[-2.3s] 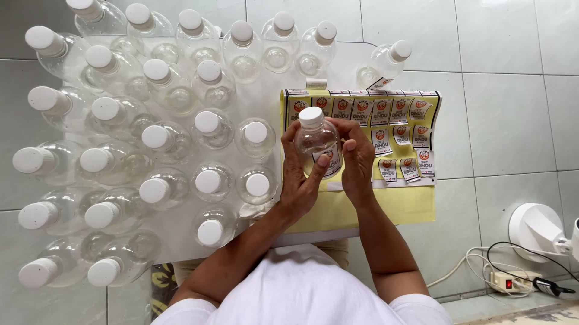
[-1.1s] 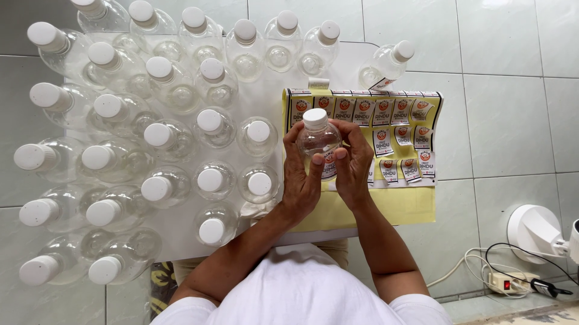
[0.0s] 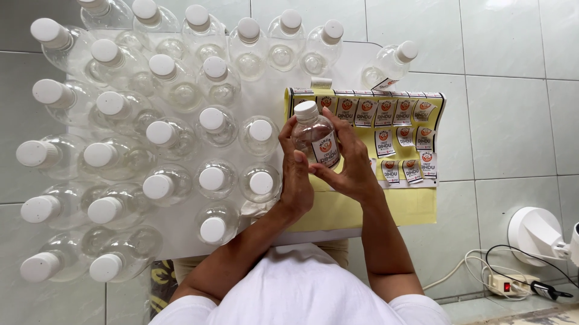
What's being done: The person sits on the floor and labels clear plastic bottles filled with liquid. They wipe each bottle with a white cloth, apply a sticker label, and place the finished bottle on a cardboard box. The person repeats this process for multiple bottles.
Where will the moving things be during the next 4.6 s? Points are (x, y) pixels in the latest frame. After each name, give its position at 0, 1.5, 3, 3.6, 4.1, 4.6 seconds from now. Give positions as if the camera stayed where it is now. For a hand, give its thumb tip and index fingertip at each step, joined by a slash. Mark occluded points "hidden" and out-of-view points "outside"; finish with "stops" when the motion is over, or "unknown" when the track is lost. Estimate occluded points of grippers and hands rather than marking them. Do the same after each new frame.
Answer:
clear plastic bottle with white cap: (316, 138) (354, 113) hidden hidden hidden (355, 66)
clear plastic bottle with white cap: (322, 50) (322, 50) (322, 50) (320, 41) (347, 81) (345, 157)
left hand: (294, 153)/(297, 114) (357, 162)/(322, 112) (349, 162)/(331, 117) (344, 162)/(332, 121) (351, 170)/(328, 134) (366, 181)/(327, 131)
right hand: (304, 167)/(324, 111) (370, 107)/(379, 82) (340, 54)/(352, 29) (326, 33)/(329, 6) (356, 74)/(364, 41) (383, 177)/(378, 169)

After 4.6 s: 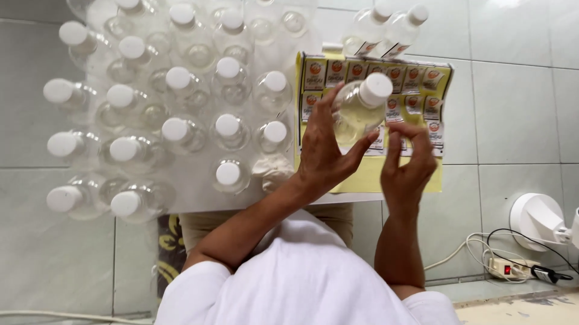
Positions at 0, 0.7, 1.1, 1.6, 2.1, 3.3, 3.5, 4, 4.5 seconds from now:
clear plastic bottle with white cap: (359, 110) (352, 119) (366, 124) (369, 122) (360, 130) (363, 124) (353, 124) stops
crumpled white cloth: (272, 171) (280, 179) (422, 143) (394, 123) (379, 126) (345, 128) (343, 143) (351, 161) (356, 159)
left hand: (380, 134)/(342, 82) (373, 159)/(350, 101) (372, 136)/(373, 95) (331, 110)/(369, 95) (322, 125)/(360, 102) (332, 152)/(357, 110) (306, 132)/(353, 99) (316, 115)/(352, 96) (318, 113)/(351, 97)
right hand: (395, 133)/(390, 126) (292, 197)/(294, 191) (426, 154)/(437, 142) (399, 130)/(383, 117) (388, 130)/(370, 119) (342, 135)/(334, 118) (344, 162)/(329, 150) (359, 167)/(349, 158) (361, 165)/(352, 153)

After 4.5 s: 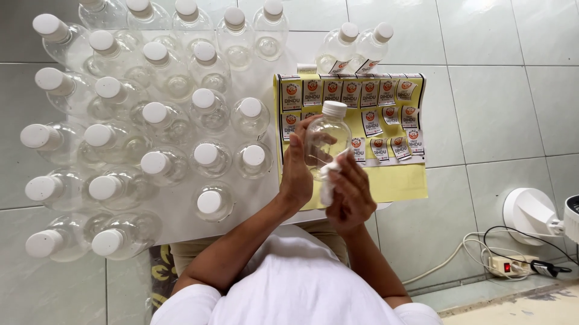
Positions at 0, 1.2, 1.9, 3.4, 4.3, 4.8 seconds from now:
clear plastic bottle with white cap: (327, 141) (315, 144) (315, 151) (305, 128) (303, 130) (311, 124)
crumpled white cloth: (329, 179) (309, 154) (271, 182) (258, 175) stops
printed sticker label: (311, 91) (311, 91) (311, 91) (311, 91) (311, 91) (341, 83)
left hand: (290, 137)/(323, 118) (279, 139)/(319, 114) (340, 185)/(304, 114) (304, 128)/(297, 107) (297, 130)/(291, 109) (299, 123)/(303, 102)
right hand: (336, 183)/(327, 172) (321, 162)/(302, 152) (301, 181)/(307, 184) (310, 118)/(319, 113) (322, 118)/(320, 115) (344, 90)/(344, 85)

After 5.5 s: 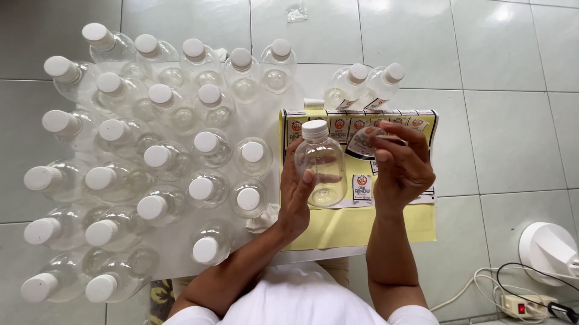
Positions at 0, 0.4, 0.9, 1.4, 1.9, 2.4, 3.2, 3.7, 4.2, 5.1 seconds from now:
clear plastic bottle with white cap: (320, 165) (320, 165) (318, 156) (317, 152) (314, 149) (310, 147) (309, 146) stops
printed sticker label: (365, 143) (364, 141) (371, 155) (359, 162) (344, 164) (332, 165) (326, 166) (326, 164) (324, 160) (324, 158)
left hand: (307, 172)/(309, 132) (308, 174)/(307, 133) (293, 161)/(302, 130) (303, 163)/(300, 129) (296, 157)/(294, 126) (296, 163)/(291, 126) (305, 166)/(290, 128) (319, 167)/(288, 124) stops
right hand: (380, 155)/(373, 139) (375, 150)/(380, 135) (370, 153)/(383, 143) (360, 165)/(369, 148) (344, 167)/(350, 150) (332, 168)/(334, 153) (328, 168)/(324, 153) (327, 166)/(322, 153) (325, 162)/(318, 148) (324, 163)/(339, 128)

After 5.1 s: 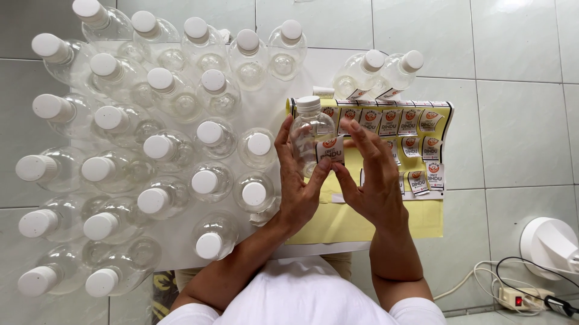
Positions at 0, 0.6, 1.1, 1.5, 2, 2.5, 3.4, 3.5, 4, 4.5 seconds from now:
printed sticker label: (330, 152) (326, 152) (329, 151) (317, 151) hidden hidden (321, 153) (322, 152) (324, 154) (324, 166)
left hand: (330, 161)/(290, 118) (313, 163)/(286, 118) (331, 169)/(284, 119) (302, 166)/(281, 119) (296, 163)/(279, 117) (301, 167)/(282, 118) (291, 175)/(282, 117) (293, 176)/(284, 118) (301, 180)/(284, 119) (301, 194)/(282, 122)
right hand: (332, 159)/(351, 122) (365, 174)/(328, 170) (366, 177)/(330, 168) (331, 191)/(313, 146) (306, 203)/(309, 137) (306, 201)/(310, 133) (331, 183)/(363, 115) (331, 185)/(369, 114) (326, 198)/(344, 125) (337, 188)/(344, 114)

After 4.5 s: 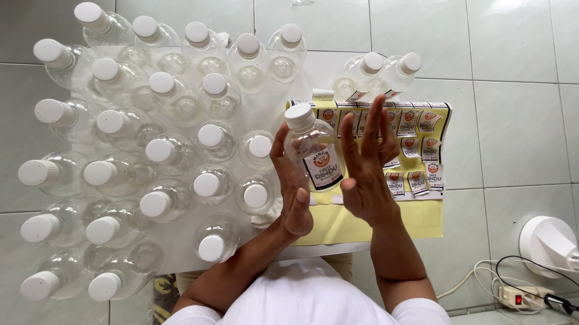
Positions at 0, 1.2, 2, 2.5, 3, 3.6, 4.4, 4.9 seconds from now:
clear plastic bottle with white cap: (312, 147) (315, 144) (320, 144) (322, 143) (328, 145) (329, 145) (326, 145) (319, 143)
printed sticker label: (323, 166) (328, 157) (329, 161) (334, 157) (343, 157) (343, 158) (337, 153) (333, 150)
left hand: (301, 194)/(281, 124) (312, 184)/(287, 123) (300, 163)/(292, 124) (309, 163)/(295, 123) (324, 164)/(301, 120) (324, 163)/(303, 120) (324, 164)/(308, 124) (311, 158)/(304, 125)
right hand: (336, 188)/(342, 115) (332, 198)/(332, 120) (346, 211)/(328, 140) (340, 202)/(333, 133) (340, 195)/(336, 127) (346, 195)/(334, 126) (343, 198)/(327, 130) (340, 206)/(331, 131)

